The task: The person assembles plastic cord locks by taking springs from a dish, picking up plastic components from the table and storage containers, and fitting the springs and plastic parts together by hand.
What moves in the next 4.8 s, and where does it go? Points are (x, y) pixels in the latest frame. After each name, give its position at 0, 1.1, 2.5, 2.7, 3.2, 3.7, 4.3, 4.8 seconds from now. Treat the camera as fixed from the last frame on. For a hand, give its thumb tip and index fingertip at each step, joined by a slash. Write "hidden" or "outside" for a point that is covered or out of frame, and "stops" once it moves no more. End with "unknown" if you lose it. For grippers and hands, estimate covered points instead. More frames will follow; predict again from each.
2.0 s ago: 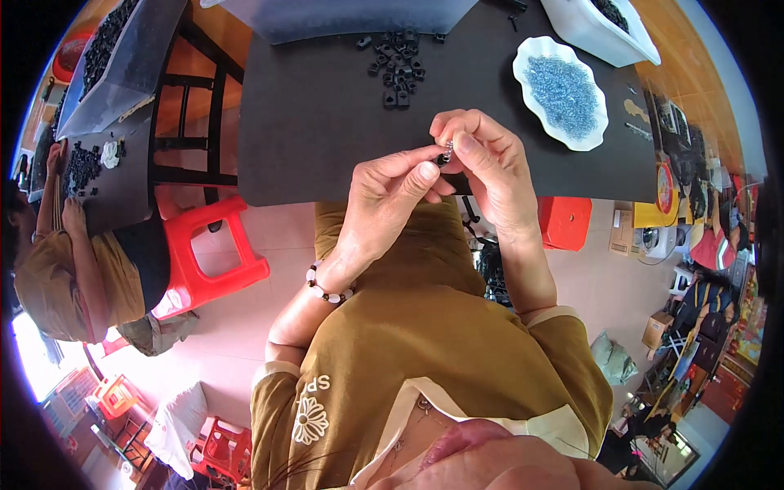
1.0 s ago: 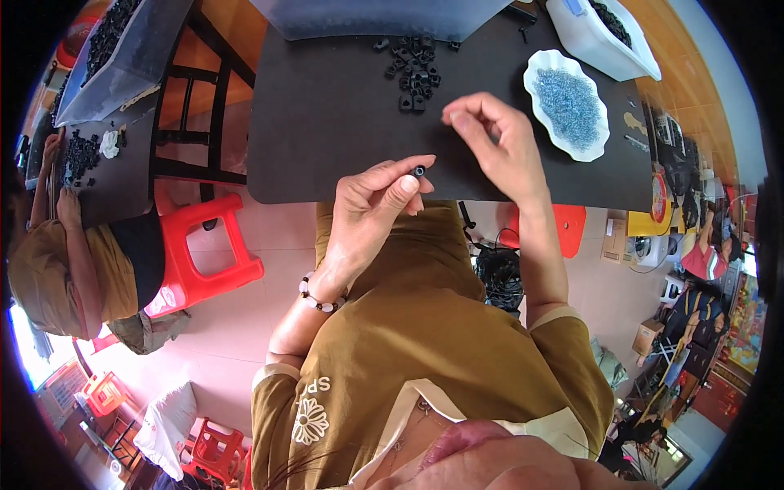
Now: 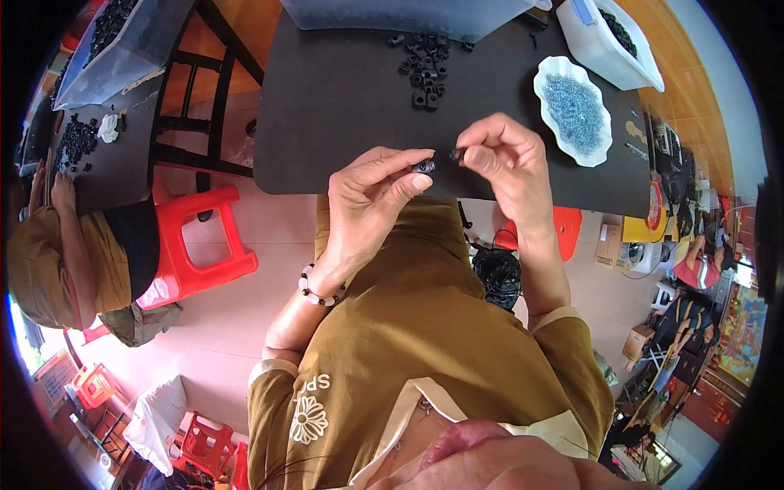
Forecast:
black plastic cord lock plunger: (423, 167) (443, 193) (458, 192) (453, 181) (458, 176) hidden hidden hidden
black plastic cord lock housing: (457, 156) (450, 190) (466, 191) (465, 178) (467, 172) hidden hidden hidden
left hand: (426, 181)/(428, 154) (424, 198)/(444, 180) (455, 202)/(467, 178) (450, 190)/(458, 168) (453, 184)/(463, 160) (422, 148)/(431, 137) stops
right hand: (462, 154)/(462, 144) (450, 189)/(460, 190) (492, 172)/(436, 180) (498, 159)/(439, 172) (478, 166)/(467, 166) (655, 19)/(652, 19) (452, 81)/(446, 68) (469, 81)/(470, 74)

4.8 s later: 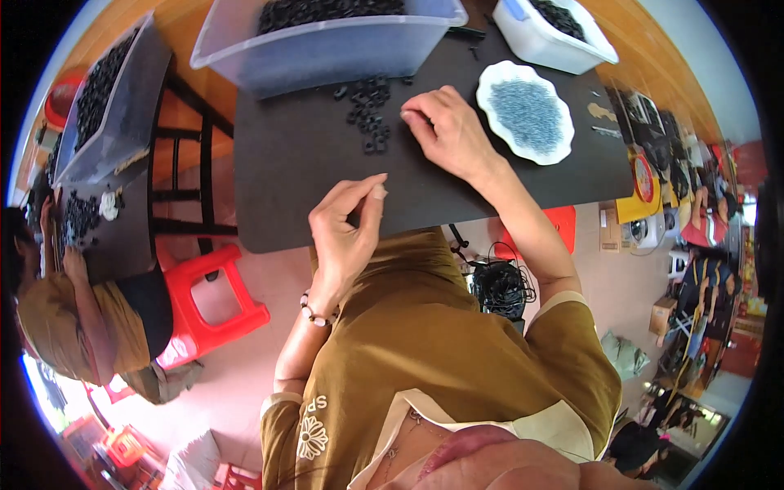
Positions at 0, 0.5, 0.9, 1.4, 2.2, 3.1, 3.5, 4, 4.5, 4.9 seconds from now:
black plastic cord lock plunger: hidden (400, 197) (402, 195) (395, 194) (405, 189) (403, 195) (406, 195) (393, 201) (383, 204) (376, 215)
small metal spring: hidden hidden hidden hidden hidden hidden (523, 99) (395, 189) (382, 195) (373, 199)
left hand: (381, 193)/(385, 178) (397, 199)/(399, 178) (394, 196)/(401, 182) (391, 192)/(399, 187) (401, 187)/(408, 172) (402, 197)/(408, 181) (402, 197)/(410, 183) (389, 208)/(395, 186) (378, 207)/(388, 192) (371, 216)/(381, 200)
right hand: (411, 116)/(411, 109) (409, 192)/(405, 187) (419, 193)/(413, 179) (526, 128)/(527, 121) (553, 100)/(544, 100) (511, 104)/(514, 103) (530, 101)/(521, 102) (404, 181)/(395, 184) (387, 193)/(375, 190) (379, 220)/(373, 205)

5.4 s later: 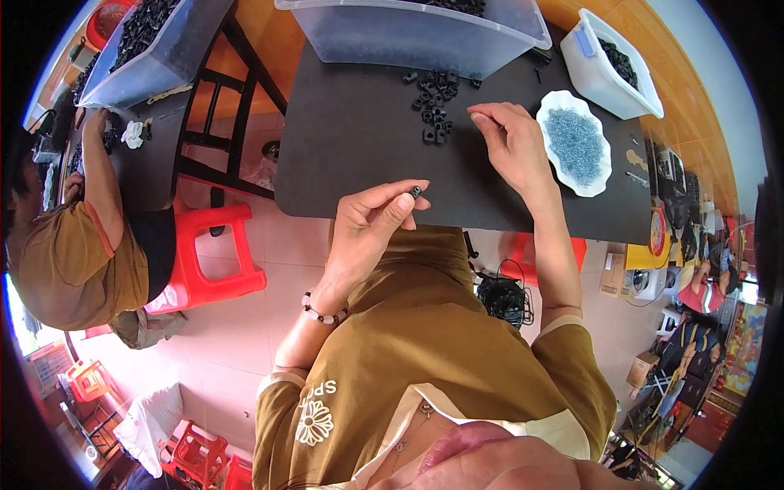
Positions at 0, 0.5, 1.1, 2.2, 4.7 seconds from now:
black plastic cord lock plunger: (414, 194) (406, 187) (372, 204) (376, 193) (458, 207)
black plastic cord lock housing: hidden hidden hidden (458, 138) (468, 205)
left hand: (414, 198)/(424, 185) (404, 195)/(412, 180) (373, 216)/(379, 196) (376, 204)/(379, 189) (453, 212)/(461, 194)
right hand: (478, 119)/(473, 112) (454, 126)/(452, 119) (467, 120)/(462, 112) (468, 133)/(457, 125) (475, 200)/(476, 204)

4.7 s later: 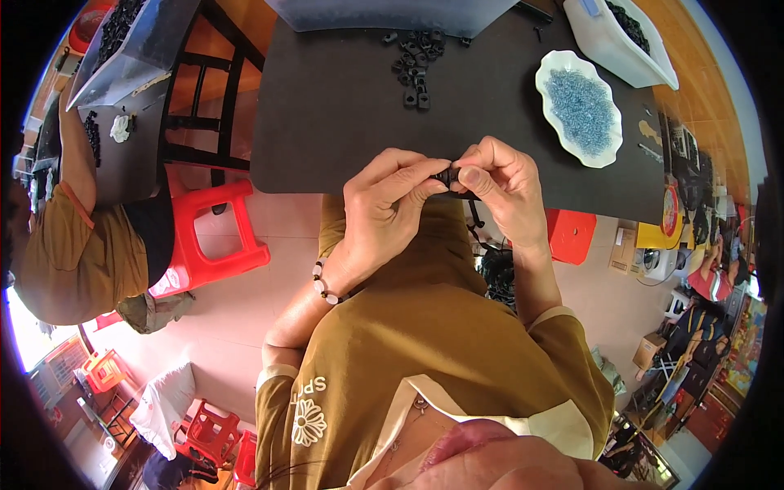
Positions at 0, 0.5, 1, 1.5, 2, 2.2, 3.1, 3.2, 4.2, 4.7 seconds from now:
black plastic cord lock plunger: (441, 176) (445, 187) (442, 174) (456, 185) (451, 181) (459, 176) hidden hidden hidden hidden
black plastic cord lock housing: (453, 174) (453, 183) (452, 172) (467, 184) (464, 178) (468, 174) hidden hidden hidden hidden
left hand: (437, 182)/(444, 162) (429, 185)/(445, 170) (440, 178)/(446, 159) (454, 190)/(461, 167) (453, 190)/(454, 166) (457, 185)/(460, 163) (429, 136)/(387, 83) (432, 140)/(404, 87) (399, 129)/(394, 103) (434, 154)/(439, 136)
right hand: (460, 168)/(462, 173) (453, 175)/(463, 187) (466, 161)/(456, 169) (491, 164)/(436, 175) (494, 160)/(447, 162) (474, 175)/(471, 172) (548, 35)/(544, 30) (488, 51)/(488, 42) (409, 64)/(404, 60) (444, 152)/(427, 139)

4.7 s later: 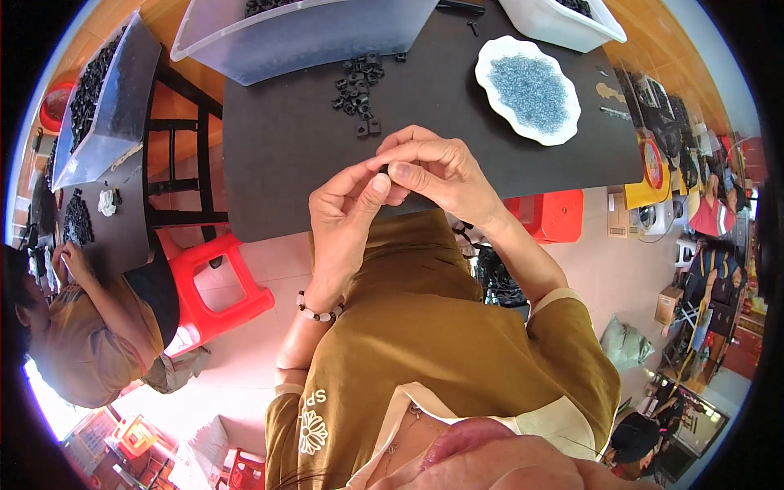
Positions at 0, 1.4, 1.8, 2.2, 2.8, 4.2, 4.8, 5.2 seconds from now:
black plastic cord lock plunger: (385, 170) (427, 170) (432, 171) (420, 181) (400, 198) (363, 189) (368, 186) (393, 194)
small metal spring: hidden (532, 83) (443, 160) (426, 175) (402, 196) (366, 186) (373, 183) (400, 191)
black plastic cord lock housing: hidden hidden hidden hidden hidden (390, 96) (403, 145) (415, 193)
left hand: (386, 177)/(390, 158) (425, 174)/(429, 163) (427, 176)/(438, 161) (409, 180)/(427, 169) (396, 204)/(406, 184) (359, 194)/(372, 177) (371, 193)/(375, 171) (398, 201)/(396, 178)
right hand: (394, 173)/(377, 165) (541, 82)/(531, 80) (453, 147)/(445, 144) (434, 183)/(430, 167) (408, 204)/(398, 185) (401, 84)/(393, 78) (407, 120)/(403, 113) (421, 194)/(415, 179)

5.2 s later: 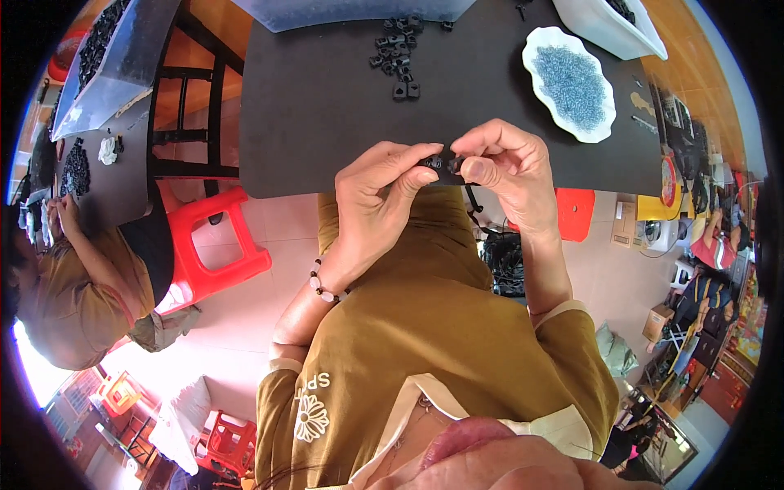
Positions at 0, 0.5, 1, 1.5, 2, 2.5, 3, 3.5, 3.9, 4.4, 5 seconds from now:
black plastic cord lock plunger: (430, 162) (446, 176) (456, 199) (444, 173) (461, 184) (450, 171) hidden hidden hidden hidden hidden
black plastic cord lock housing: (456, 164) (460, 175) (461, 196) (455, 172) (468, 183) (461, 168) hidden hidden hidden hidden hidden
left hand: (434, 170)/(435, 145) (443, 184)/(451, 159) (436, 201)/(456, 180) (439, 183)/(446, 156) (456, 190)/(471, 166) (452, 180)/(453, 156) (422, 150)/(422, 139) (389, 134)/(395, 133) (397, 140)/(398, 136) stops
right hand: (462, 167)/(457, 149) (465, 179)/(471, 174) (462, 200)/(472, 199) (490, 161)/(461, 168) (490, 161)/(434, 172) (485, 156)/(455, 160) (580, 28)/(573, 30) outside outside outside outside

